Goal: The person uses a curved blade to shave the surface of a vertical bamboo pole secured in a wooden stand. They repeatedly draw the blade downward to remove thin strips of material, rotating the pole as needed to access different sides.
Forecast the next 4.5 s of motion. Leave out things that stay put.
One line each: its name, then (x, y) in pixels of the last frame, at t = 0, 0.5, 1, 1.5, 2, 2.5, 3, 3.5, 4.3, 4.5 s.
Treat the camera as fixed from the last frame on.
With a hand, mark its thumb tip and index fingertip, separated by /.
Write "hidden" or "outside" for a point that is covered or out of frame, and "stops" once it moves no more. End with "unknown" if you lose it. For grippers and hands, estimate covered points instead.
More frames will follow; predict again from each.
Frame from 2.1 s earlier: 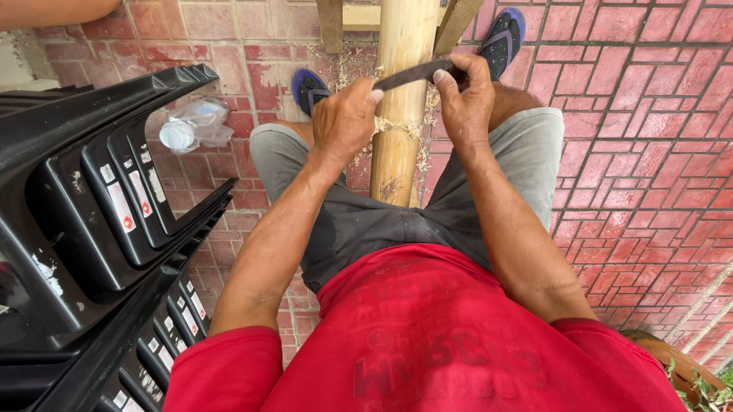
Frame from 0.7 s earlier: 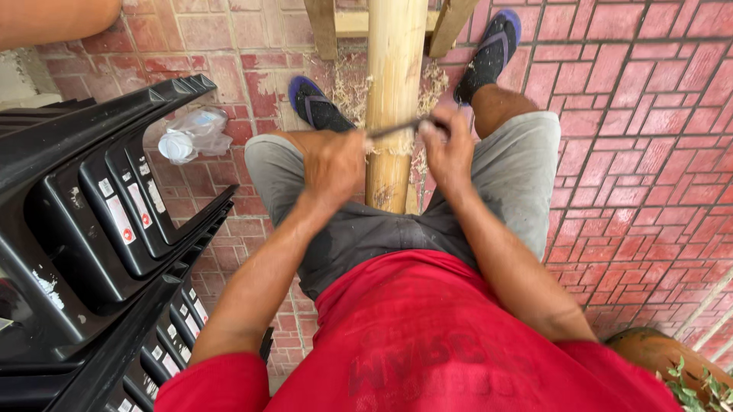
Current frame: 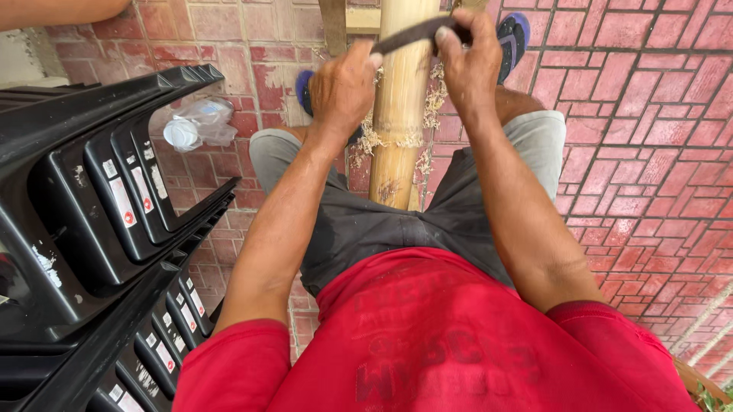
curved dark metal blade: (412, 33) (352, 142) (295, 111) (314, 88) (350, 53) outside (415, 38) (428, 60) (422, 74) (418, 94)
thick bamboo pole: (401, 105) (401, 105) (384, 110) (400, 92) (418, 55) (422, 42) (423, 106) stops
left hand: (374, 61)/(367, 66) (318, 173)/(319, 173) (290, 160)/(297, 164) (304, 143)/(309, 147) (332, 97)/(337, 109) (341, 33)/(345, 48) (378, 71)/(373, 63) (396, 86)/(394, 79) (392, 93)/(386, 95) (392, 116)/(386, 115)
right hand: (445, 39)/(456, 24) (455, 69)/(453, 54) (384, 142)/(415, 116) (386, 137)/(405, 110) (379, 123)/(439, 97) (382, 78)/(449, 29) (443, 103)/(467, 84) (449, 64)/(454, 44) (449, 69)/(454, 52) (444, 99)/(448, 85)

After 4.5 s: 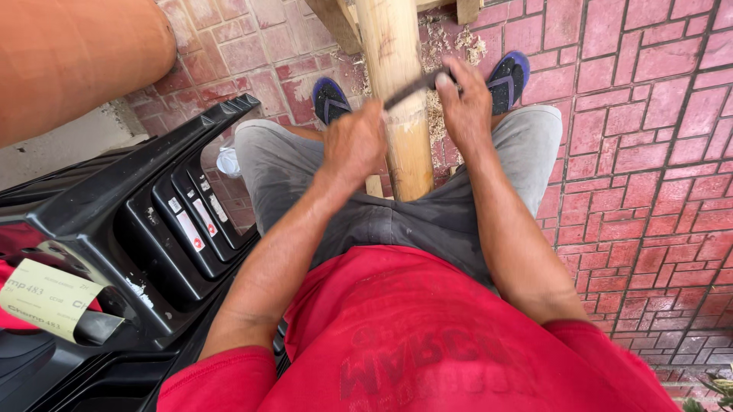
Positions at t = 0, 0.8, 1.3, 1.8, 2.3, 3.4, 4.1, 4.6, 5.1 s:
curved dark metal blade: (410, 89) (403, 11) (402, 40) (400, 44) (414, 90) (418, 112) (414, 105) (415, 123) (416, 133)
left hand: (383, 120)/(377, 120) (371, 37)/(364, 39) (372, 68)/(362, 69) (371, 73)/(361, 73) (387, 129)/(377, 131) stops
right hand: (443, 86)/(447, 68) (447, 3)/outside (437, 32)/(442, 11) (431, 41)/(432, 41) (447, 100)/(455, 79) (445, 99)/(456, 87) stops

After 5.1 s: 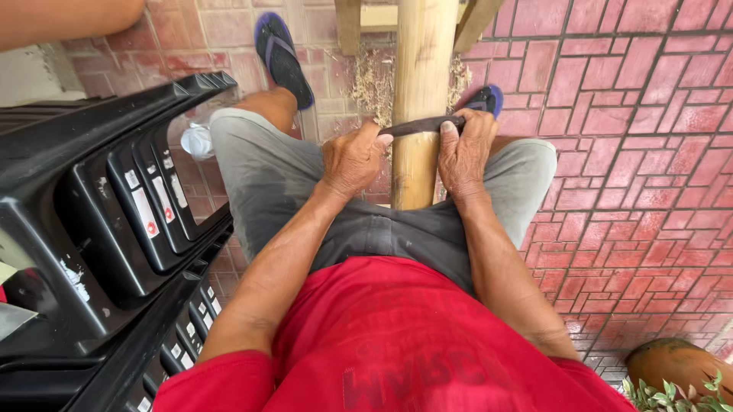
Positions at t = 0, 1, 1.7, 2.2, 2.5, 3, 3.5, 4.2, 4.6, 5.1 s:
curved dark metal blade: (419, 125) (403, 83) (411, 106) (407, 111) (405, 91) (405, 87) (413, 98) (312, 38) (300, 19) (290, 10)
left hand: (390, 117)/(379, 113) (374, 114)/(364, 116) (374, 117)/(368, 116) (374, 118)/(365, 105) (372, 115)/(364, 121) (370, 116)/(359, 122) (379, 119)/(368, 124) (298, 97)/(305, 114) (287, 76)/(297, 91) (284, 70)/(292, 86)
right hand: (450, 100)/(461, 89) (439, 113)/(451, 105) (431, 102)/(445, 94) (431, 106)/(445, 97) (432, 106)/(445, 97) (434, 100)/(447, 93) (440, 97)/(453, 85) (424, 82)/(452, 41) outside outside

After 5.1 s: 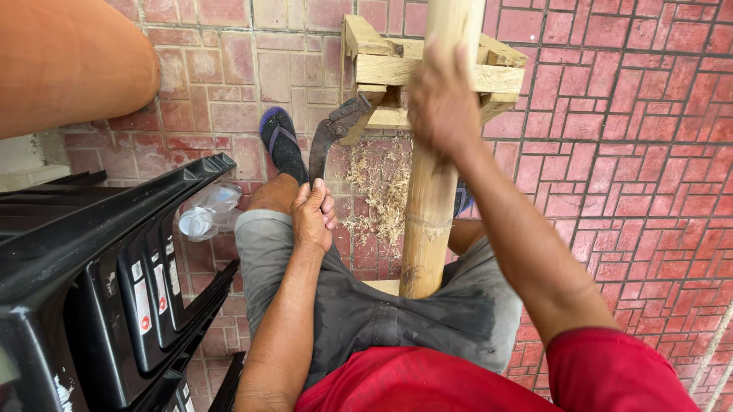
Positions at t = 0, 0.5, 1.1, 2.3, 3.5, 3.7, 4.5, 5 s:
curved dark metal blade: (326, 133) (327, 120) (344, 102) (368, 135) (447, 105) (445, 105) (433, 175) (433, 194)
thick bamboo pole: (433, 177) (439, 162) (437, 144) (431, 165) (433, 179) stops
left hand: (317, 180)/(323, 192) (322, 171)/(327, 185) (336, 152)/(341, 165) (345, 173)/(348, 187) (422, 120)/(404, 126) (422, 121)/(403, 126) (409, 190)/(392, 199) (406, 206)/(390, 208)
right hand: (408, 105)/(411, 83) (404, 215)/(455, 178) (407, 208)/(453, 164) (432, 209)/(437, 183) (482, 107)/(485, 93) (481, 107)/(485, 91) (462, 174)/(467, 163) (461, 195)/(465, 178)

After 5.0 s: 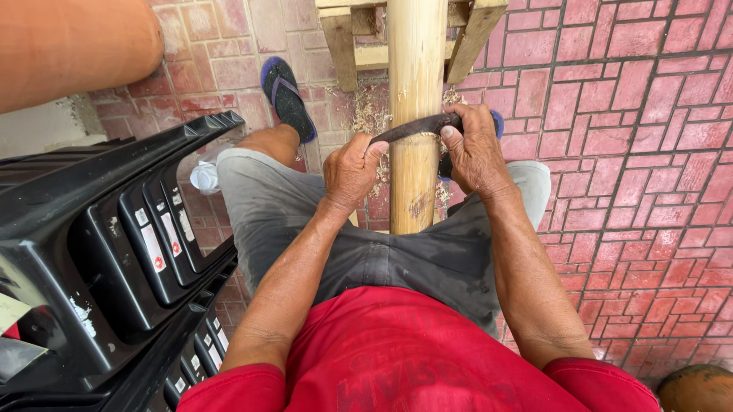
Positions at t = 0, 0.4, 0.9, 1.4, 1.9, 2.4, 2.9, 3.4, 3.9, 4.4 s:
curved dark metal blade: (415, 127) (410, 122) (410, 120) (414, 51) (411, 38) (412, 90) (405, 83) (407, 131) (417, 41) (416, 66)
left hand: (385, 143)/(370, 148) (383, 138)/(367, 144) (381, 135)/(366, 140) (379, 63)/(365, 75) (377, 62)/(365, 72) (375, 102)/(365, 119) (372, 87)/(365, 102) (377, 129)/(364, 137) (386, 55)/(377, 70) (383, 76)/(374, 93)
right hand: (444, 125)/(450, 106) (450, 120)/(444, 97) (447, 132)/(450, 108) (453, 59)/(456, 42) (453, 51)/(454, 27) (447, 95)/(448, 64) (443, 87)/(443, 55) (446, 132)/(447, 101) (459, 52)/(461, 11) (452, 75)/(457, 38)

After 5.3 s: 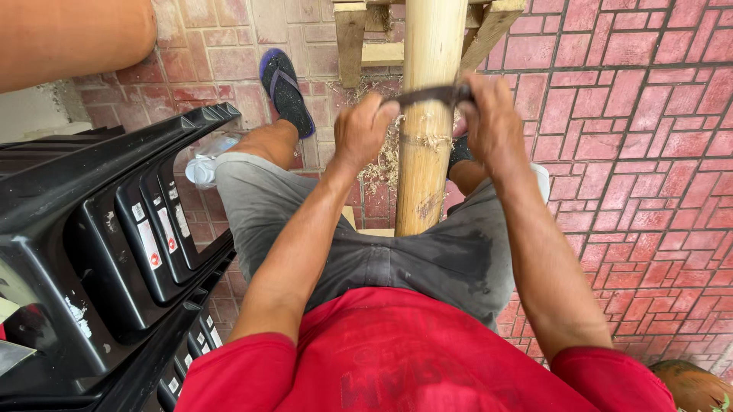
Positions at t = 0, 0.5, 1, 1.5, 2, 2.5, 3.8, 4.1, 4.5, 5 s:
curved dark metal blade: (426, 94) (419, 130) (418, 141) (434, 39) (434, 33) (434, 92) (430, 17) (421, 126) outside (429, 70)
left hand: (390, 108)/(380, 124) (392, 126)/(380, 138) (390, 152)/(372, 159) (403, 53)/(385, 62) (405, 52)/(387, 66) (402, 95)/(384, 108) (391, 34)/(381, 52) (390, 126)/(375, 138) (402, 15)/(385, 33) (398, 85)/(383, 98)
right hand: (461, 108)/(467, 76) (454, 131)/(458, 102) (453, 157)/(455, 130) (470, 48)/(476, 12) (470, 48)/(476, 9) (465, 93)/(473, 61) (468, 28)/outside (457, 128)/(464, 96) (481, 4)/outside (468, 79)/(476, 44)

